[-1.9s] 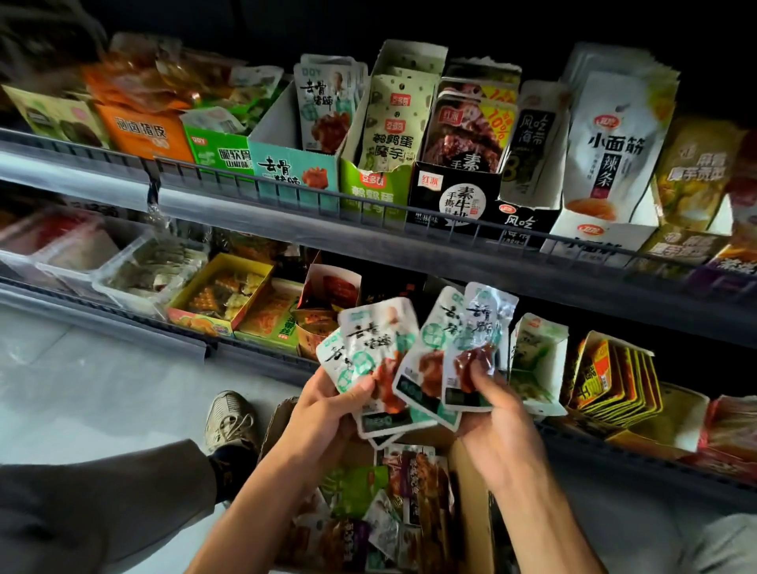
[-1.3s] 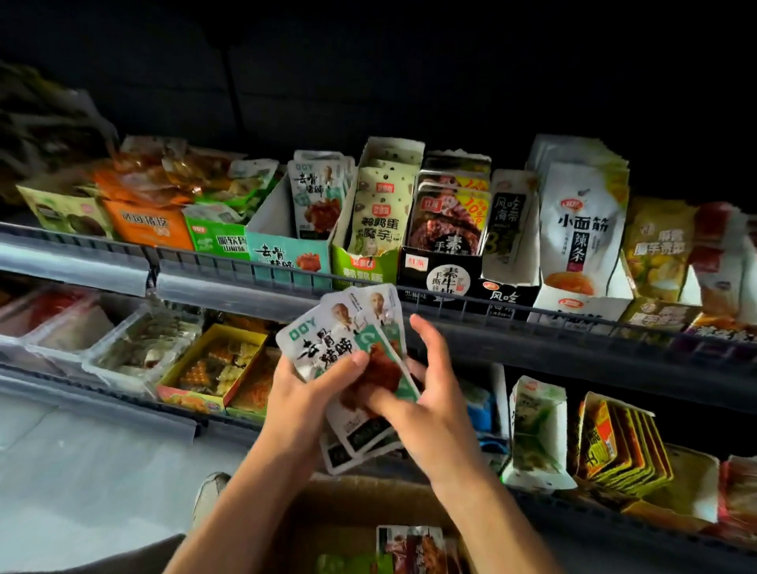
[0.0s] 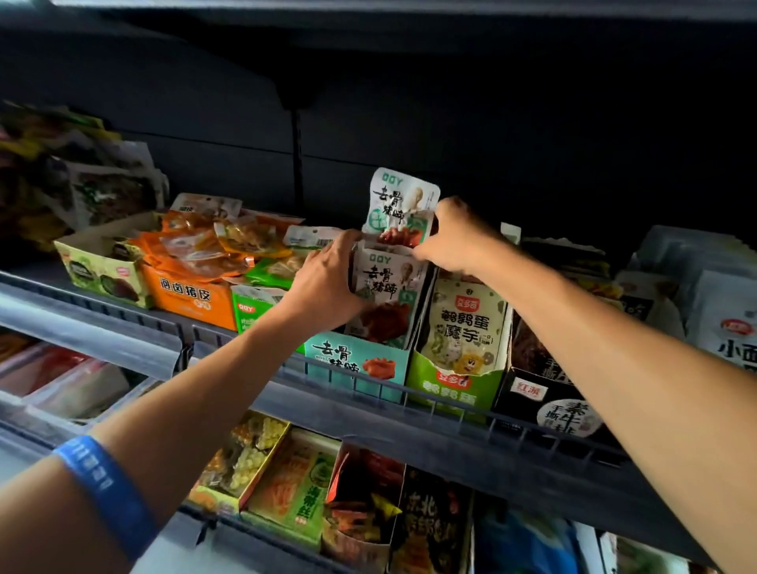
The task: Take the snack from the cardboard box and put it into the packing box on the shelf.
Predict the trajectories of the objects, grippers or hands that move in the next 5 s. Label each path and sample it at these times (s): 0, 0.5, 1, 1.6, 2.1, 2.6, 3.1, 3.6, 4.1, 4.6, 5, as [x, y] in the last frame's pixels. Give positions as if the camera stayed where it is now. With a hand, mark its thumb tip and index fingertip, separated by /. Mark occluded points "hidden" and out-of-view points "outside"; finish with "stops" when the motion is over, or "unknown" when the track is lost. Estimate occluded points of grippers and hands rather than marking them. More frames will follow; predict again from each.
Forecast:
bunch of white and teal snack packets: [400, 213] [392, 238] [393, 239] [392, 235] [392, 235] [392, 235] [392, 235] [392, 235] [392, 235] hidden hidden
left hand: [375, 305]/[362, 242] [360, 297]/[362, 234] [387, 314]/[362, 224] [386, 293]/[364, 215] [365, 297]/[377, 232] [371, 305]/[378, 228] [375, 303]/[367, 223] [381, 300]/[362, 217] outside outside outside
right hand: [412, 253]/[428, 226] [422, 241]/[414, 227] [420, 242]/[417, 242] [381, 323]/[414, 329] [387, 311]/[420, 325] [426, 236]/[418, 232] [428, 227]/[396, 214] [421, 235]/[425, 209] outside outside outside

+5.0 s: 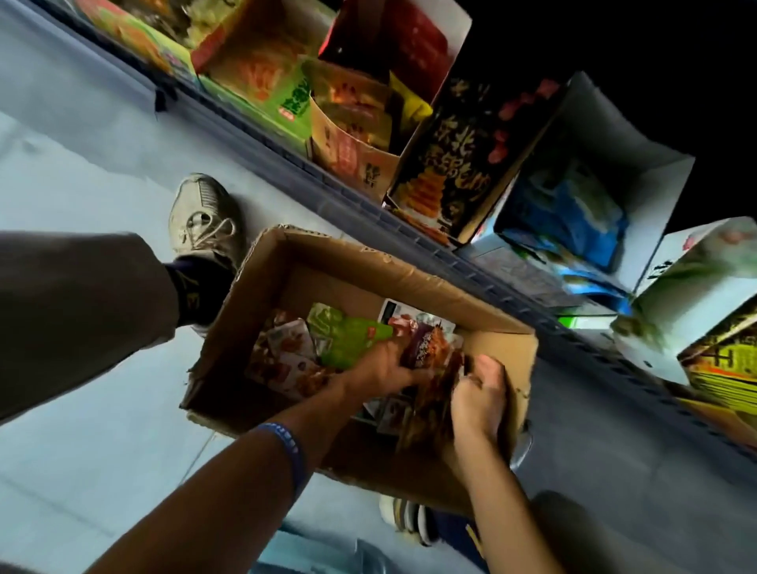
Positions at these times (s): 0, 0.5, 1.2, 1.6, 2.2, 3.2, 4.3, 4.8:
small bunch of gold fish snack packets: [431, 391] [429, 401] [389, 398] [408, 346] [422, 407] [509, 419] outside hidden
red and white snack packet: hidden hidden hidden hidden [499, 417] [511, 366] [734, 344] hidden
white and black kelp snack packet: hidden hidden hidden hidden [403, 330] [403, 363] [672, 293] hidden
left hand: [431, 373]/[419, 339] [448, 385]/[430, 348] [385, 388]/[405, 343] [396, 362]/[389, 309] [415, 412]/[416, 359] [401, 380]/[423, 320] [695, 439]/[691, 377] unknown
right hand: [474, 381]/[478, 354] [472, 401]/[483, 366] [474, 383]/[474, 372] [439, 380]/[460, 352] [451, 419]/[472, 381] [538, 399]/[525, 370] outside unknown

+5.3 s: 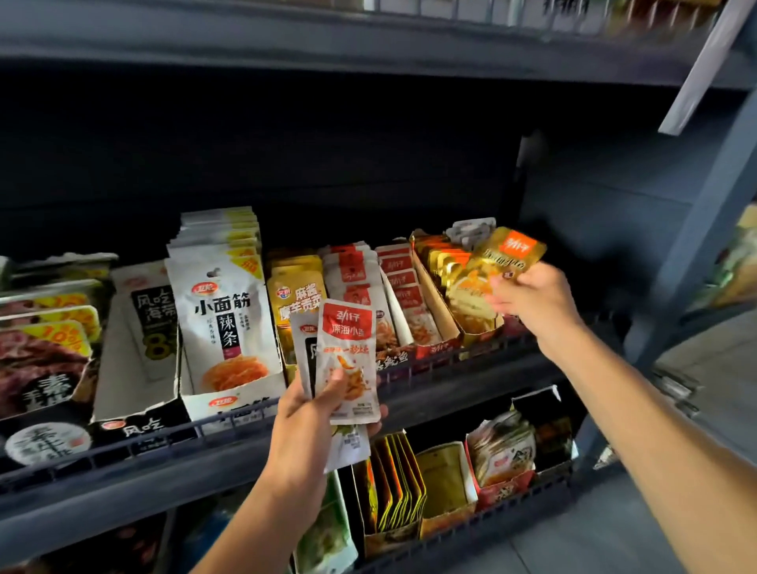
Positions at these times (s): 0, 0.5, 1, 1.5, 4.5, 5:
small bunch of gold fish snack packets: [492, 278] [476, 302] stops
red and white snack packet: [348, 361] [353, 361] [357, 366] [425, 264] hidden hidden
white and black kelp snack packet: [319, 379] [321, 384] [313, 396] [291, 388] hidden hidden
left hand: [348, 373]/[351, 360] [354, 374]/[355, 363] [330, 378]/[334, 376] [296, 368]/[302, 359] unknown
right hand: [491, 282]/[494, 277] [484, 288]/[499, 264] [366, 347]/[366, 340] [449, 238]/[448, 229] outside outside

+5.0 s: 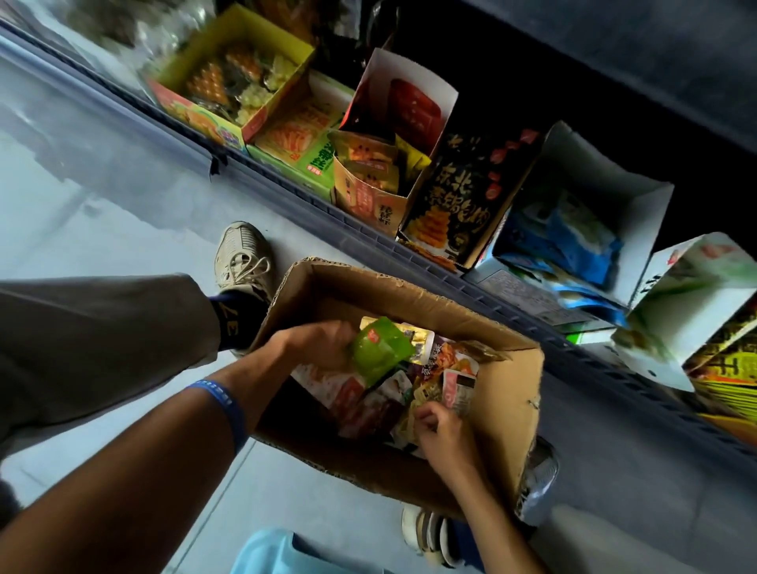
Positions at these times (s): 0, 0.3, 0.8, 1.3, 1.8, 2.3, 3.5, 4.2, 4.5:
pair of green quail egg konjac packets: [378, 349] [390, 319] [398, 307] [467, 358] hidden outside hidden hidden hidden
red and white snack packet: [331, 387] [367, 380] [410, 432] [689, 496] hidden hidden hidden hidden hidden
left hand: [356, 371]/[351, 363] [393, 361]/[385, 351] [404, 319]/[412, 314] [553, 339]/[542, 312] unknown
right hand: [415, 421]/[409, 414] [400, 384]/[400, 379] [418, 394]/[429, 365] [632, 318]/[644, 302] unknown

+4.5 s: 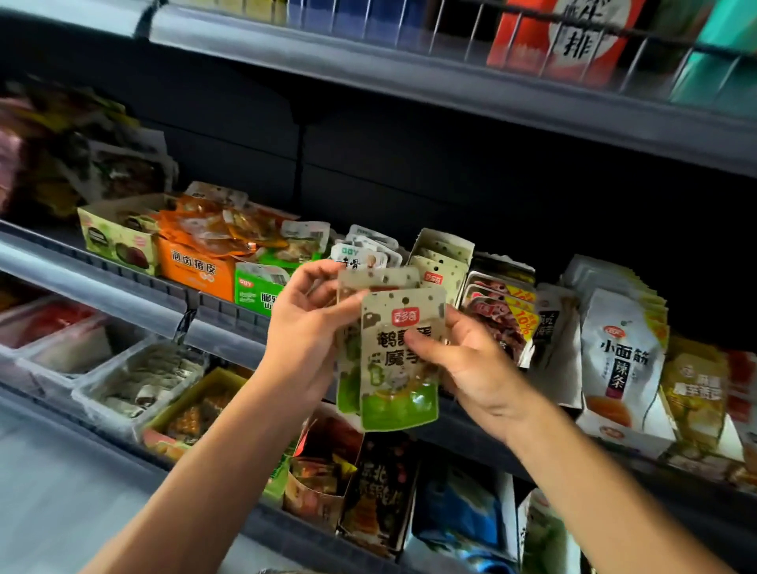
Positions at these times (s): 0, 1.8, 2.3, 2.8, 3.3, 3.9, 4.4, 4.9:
pair of green quail egg konjac packets: [396, 353] [424, 310] [428, 316] stops
bunch of gold fish snack packets: hidden hidden hidden hidden outside outside outside [661, 543]
left hand: [367, 294]/[348, 270] [411, 304]/[399, 256] [368, 573]/[378, 560] outside outside outside outside [661, 519]/[657, 502]
right hand: [401, 334]/[401, 305] [456, 268]/[453, 246] outside outside outside outside outside outside

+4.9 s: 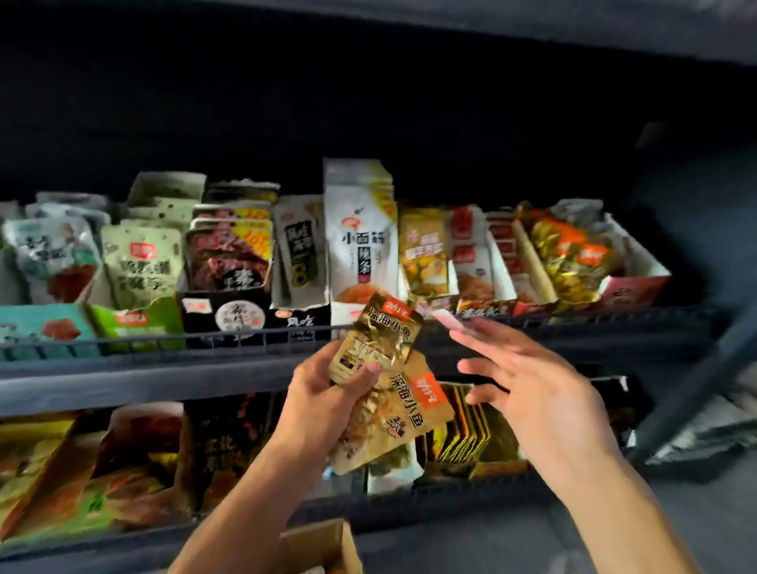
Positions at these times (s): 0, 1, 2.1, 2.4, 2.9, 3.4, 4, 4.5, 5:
pink and white snack packet: [455, 323] [653, 232] [653, 232] [653, 232] [653, 232] [653, 232] [653, 232] [653, 232] hidden
bunch of gold fish snack packets: [384, 385] [507, 263] [450, 272] [433, 265] [474, 271] [500, 281] [522, 281] [591, 280] [606, 250]
single gold fish snack packet: [400, 408] [536, 283] [543, 281] [653, 203] [584, 261] [606, 260] [606, 260] hidden hidden
left hand: [380, 367]/[380, 354] [504, 256]/[498, 246] [447, 275]/[440, 254] [433, 272]/[427, 251] [472, 280]/[468, 255] [521, 298]/[521, 271] [504, 255]/[512, 265] [579, 241]/[578, 253] [585, 321]/[594, 285]
right hand: [504, 351]/[470, 331] [586, 239]/[579, 246] [563, 261]/[564, 258] [687, 195]/[693, 186] [588, 247]/[595, 246] [506, 258]/[494, 271] [531, 306]/[513, 292] [592, 273]/[585, 270] [606, 262]/[606, 252]

